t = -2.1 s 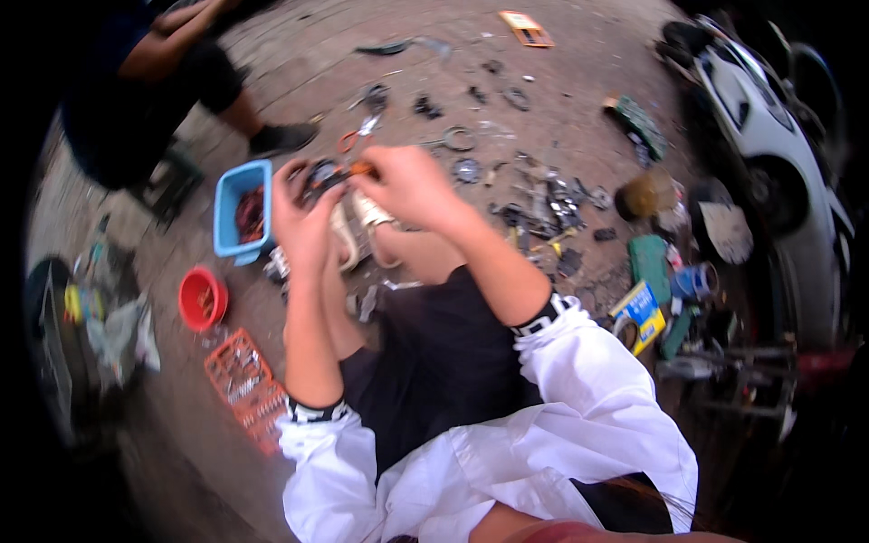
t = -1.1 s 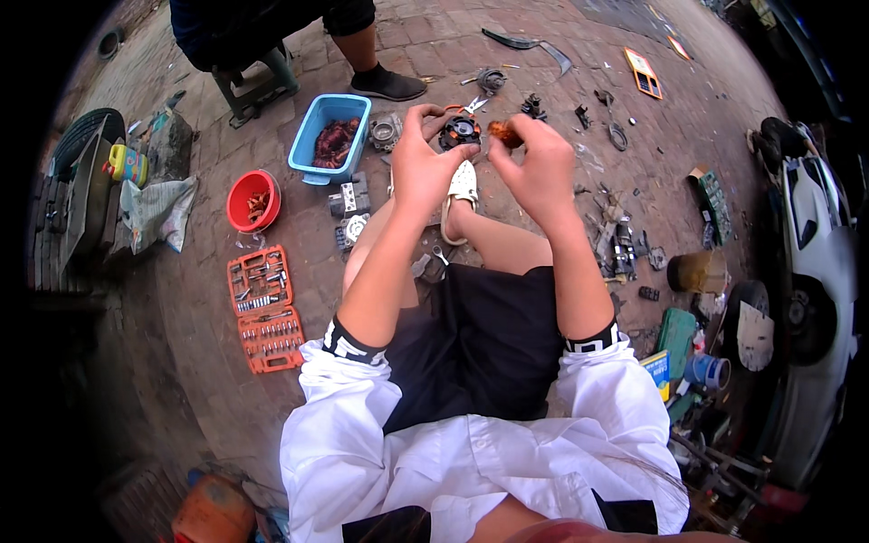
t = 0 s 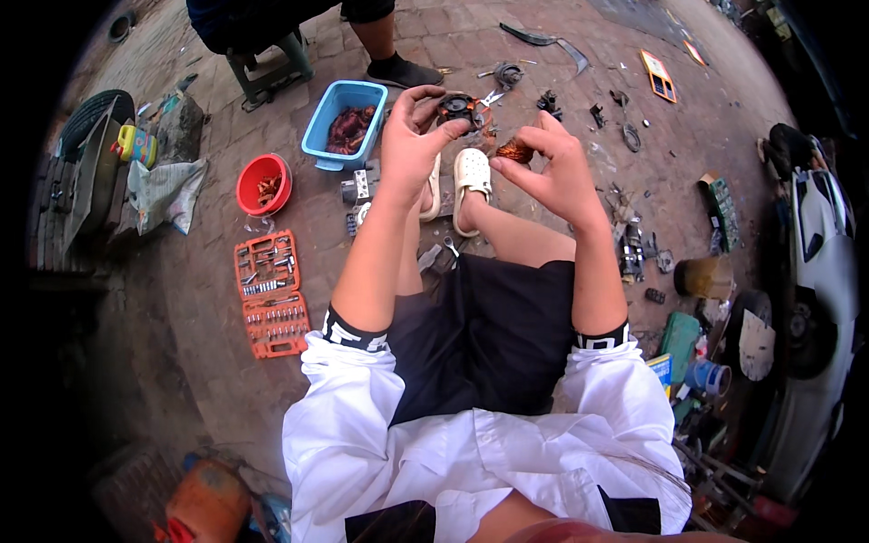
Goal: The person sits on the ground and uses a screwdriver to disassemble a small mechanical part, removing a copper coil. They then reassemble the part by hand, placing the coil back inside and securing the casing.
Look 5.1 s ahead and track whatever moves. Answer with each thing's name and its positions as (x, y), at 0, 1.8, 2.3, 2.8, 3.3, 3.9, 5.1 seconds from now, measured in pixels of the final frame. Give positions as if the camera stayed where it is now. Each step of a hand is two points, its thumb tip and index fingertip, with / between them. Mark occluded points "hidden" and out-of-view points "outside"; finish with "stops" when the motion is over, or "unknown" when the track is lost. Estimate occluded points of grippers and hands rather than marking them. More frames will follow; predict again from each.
black round motor stator: (456, 111) (465, 121) (491, 148) (450, 110) (456, 111) (513, 115) (510, 140)
copper wire coil: (515, 152) (570, 130) (539, 83) (531, 138) (517, 151) (575, 102) (536, 109)
left hand: (465, 123)/(445, 92) (473, 141)/(457, 104) (488, 170)/(483, 122) (456, 129)/(434, 95) (479, 127)/(449, 103) (528, 134)/(500, 108) (517, 158)/(500, 123)
right hand: (501, 165)/(519, 152) (594, 134)/(572, 134) (524, 137)/(534, 88) (515, 147)/(535, 138) (499, 163)/(511, 159) (584, 111)/(571, 93) (540, 141)/(539, 112)

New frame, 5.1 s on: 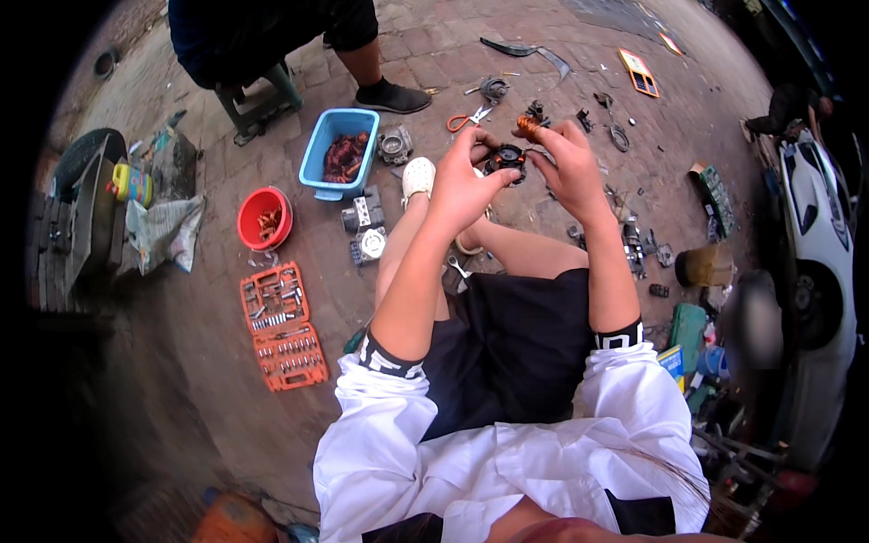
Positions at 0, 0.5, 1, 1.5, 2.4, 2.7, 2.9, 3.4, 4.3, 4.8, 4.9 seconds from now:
black round motor stator: (506, 160) (481, 143) (497, 145) (476, 138) (444, 150) (450, 143) (461, 142) (486, 139) (494, 150) (480, 154) (482, 150)
copper wire coil: (528, 128) (518, 149) (530, 162) (511, 160) (463, 151) (472, 148) (497, 145) (520, 144) (500, 143) (487, 148) (490, 145)
left hand: (514, 177)/(495, 145) (489, 163)/(466, 134) (507, 160)/(481, 135) (487, 154)/(458, 133) (685, 444)/(701, 427) (639, 336)/(638, 321) (484, 105)/(466, 104) (488, 136)/(487, 130) outside unknown
right hand: (534, 159)/(531, 131) (526, 170)/(527, 154) (518, 164)/(533, 170) (500, 165)/(514, 170) (465, 150)/(453, 158) (479, 150)/(463, 155) (507, 149)/(497, 155) (520, 149)/(515, 153) (507, 131)/(507, 143) (492, 135)/(484, 141) (497, 134)/(490, 141)

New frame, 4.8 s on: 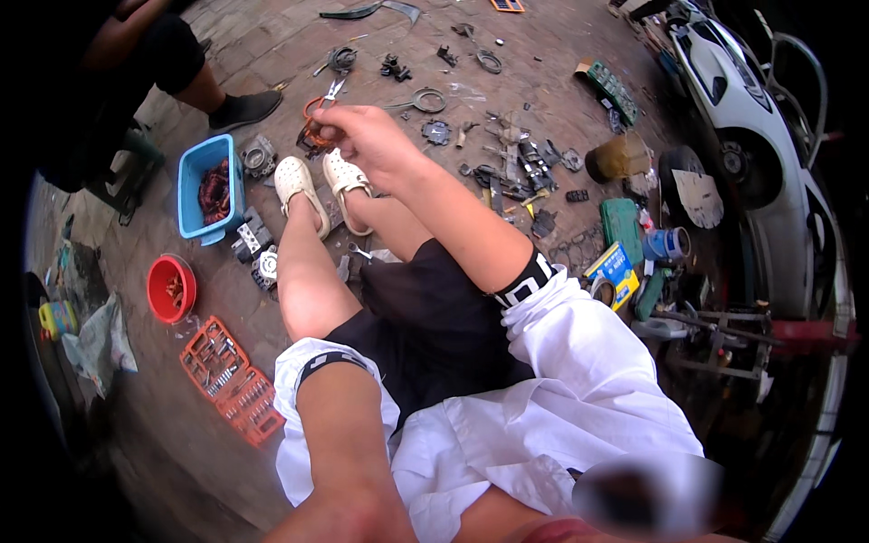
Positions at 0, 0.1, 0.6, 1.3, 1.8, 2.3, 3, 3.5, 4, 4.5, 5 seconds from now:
black round motor stator: (314, 138) (314, 134) (309, 138) (301, 143) hidden hidden hidden (293, 164) (317, 142) (317, 167) (275, 165)
copper wire coil: (319, 129) (321, 125) (312, 129) hidden hidden hidden hidden (295, 153) (347, 119) (373, 125) (361, 136)
right hand: (319, 113)/(314, 123) (325, 110)/(320, 120) (313, 115)/(309, 124) (299, 123)/(295, 133) (298, 125)/(296, 140) (292, 126)/(293, 140) (283, 124)/(286, 136) (288, 139)/(288, 151) (346, 80)/(346, 113) (367, 87)/(369, 118) (321, 195)/(353, 191)

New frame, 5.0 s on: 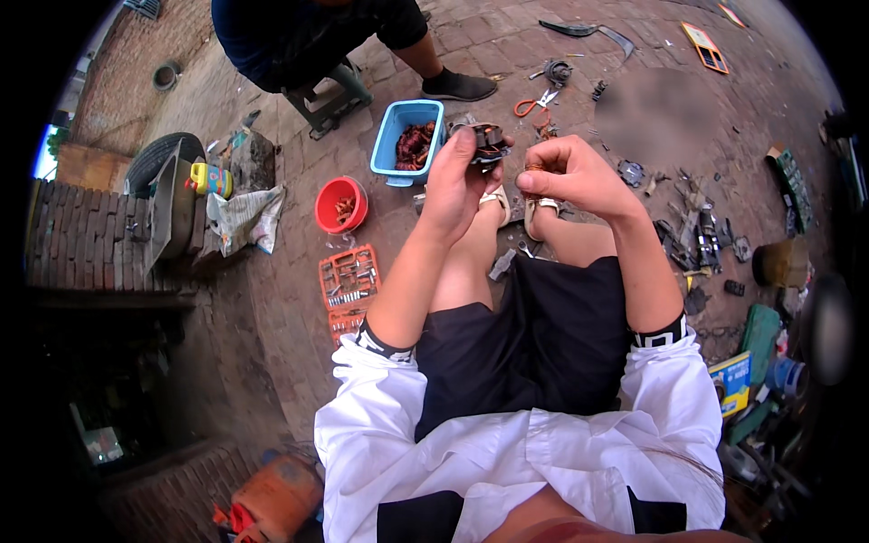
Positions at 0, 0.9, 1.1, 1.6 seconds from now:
black round motor stator: (485, 143) (507, 165) (516, 160) (507, 159)
copper wire coil: (563, 147) (540, 159) (547, 156) (547, 92)
left hand: (464, 126)/(495, 133) (503, 132)/(520, 150) (503, 133)/(529, 159) (501, 133)/(518, 143)
right hand: (517, 181)/(543, 190) (542, 154)/(536, 161) (555, 137)/(547, 159) (563, 110)/(544, 88)

